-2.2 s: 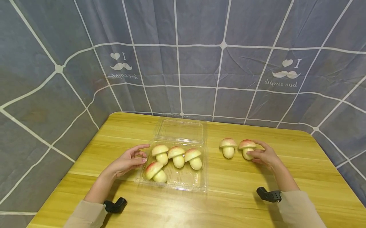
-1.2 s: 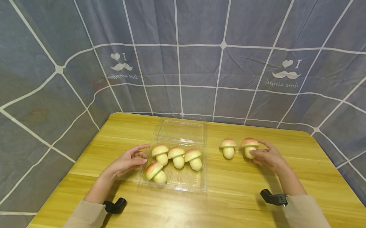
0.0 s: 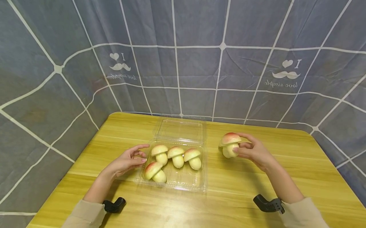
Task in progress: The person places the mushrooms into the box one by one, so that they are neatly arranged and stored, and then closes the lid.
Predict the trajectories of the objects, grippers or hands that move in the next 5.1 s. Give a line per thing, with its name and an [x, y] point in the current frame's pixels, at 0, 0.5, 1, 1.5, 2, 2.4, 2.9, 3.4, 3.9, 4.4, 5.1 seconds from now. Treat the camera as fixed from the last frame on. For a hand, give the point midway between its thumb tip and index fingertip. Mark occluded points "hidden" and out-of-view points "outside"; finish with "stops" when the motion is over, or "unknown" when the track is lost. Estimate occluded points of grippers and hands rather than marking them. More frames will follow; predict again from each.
toy mushroom with red-tipped cap: [231, 144] [219, 149] [203, 154] [191, 159] [182, 163] [177, 167] [174, 169] [173, 170] [174, 171] stops
right hand: [234, 142] [221, 147] [205, 152] [192, 158] [183, 161] [177, 165] [173, 167] [173, 169] [174, 171] stops

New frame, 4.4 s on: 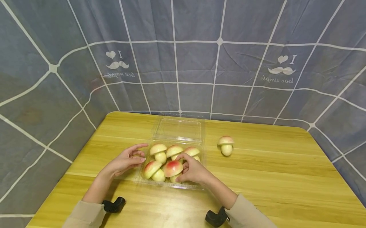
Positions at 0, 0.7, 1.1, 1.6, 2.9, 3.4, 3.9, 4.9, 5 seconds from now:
right hand: [173, 172] [175, 171] [176, 169] [176, 169] [200, 149] [214, 144] [230, 139] [234, 140] [234, 139]

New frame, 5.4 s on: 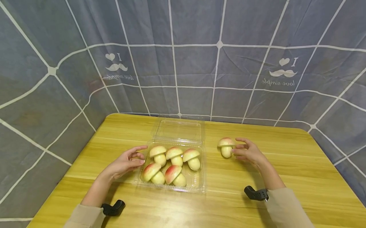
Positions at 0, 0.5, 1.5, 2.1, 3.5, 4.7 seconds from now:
toy mushroom with red-tipped cap: [226, 147] [226, 147] [223, 147] [220, 147] [217, 149] [200, 159]
right hand: [232, 144] [229, 144] [224, 144] [221, 144] [218, 147] [200, 157]

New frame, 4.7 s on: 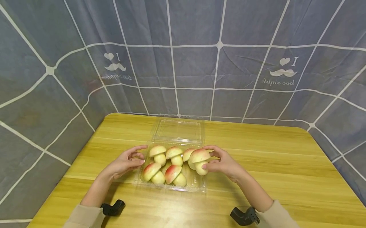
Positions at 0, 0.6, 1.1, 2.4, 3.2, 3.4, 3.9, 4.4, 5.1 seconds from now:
toy mushroom with red-tipped cap: [200, 160] [192, 172] [192, 172] [191, 170] [192, 173] stops
right hand: [200, 158] [198, 163] [195, 168] [190, 171] [189, 170] [191, 170] [193, 167] [205, 148] [204, 143]

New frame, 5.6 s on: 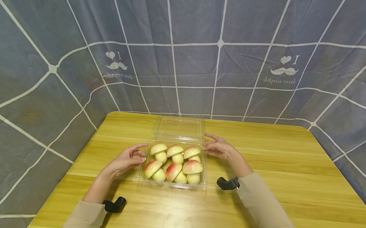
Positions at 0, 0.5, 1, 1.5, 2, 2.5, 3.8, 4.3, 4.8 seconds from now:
clear plastic box's hinged lid: [179, 128] [179, 126] [180, 119] [180, 116] [178, 117] [176, 122] [171, 145] [172, 151] [174, 157]

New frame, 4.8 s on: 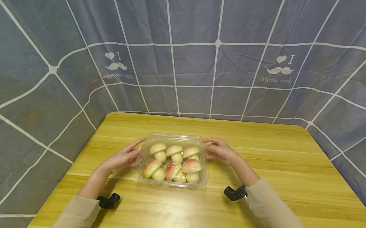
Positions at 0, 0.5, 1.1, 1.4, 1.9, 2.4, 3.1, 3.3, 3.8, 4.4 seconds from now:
left hand: [140, 144] [141, 149] [139, 156] [137, 160] [137, 162] stops
right hand: [202, 146] [202, 149] [203, 157] [202, 162] [203, 167] stops

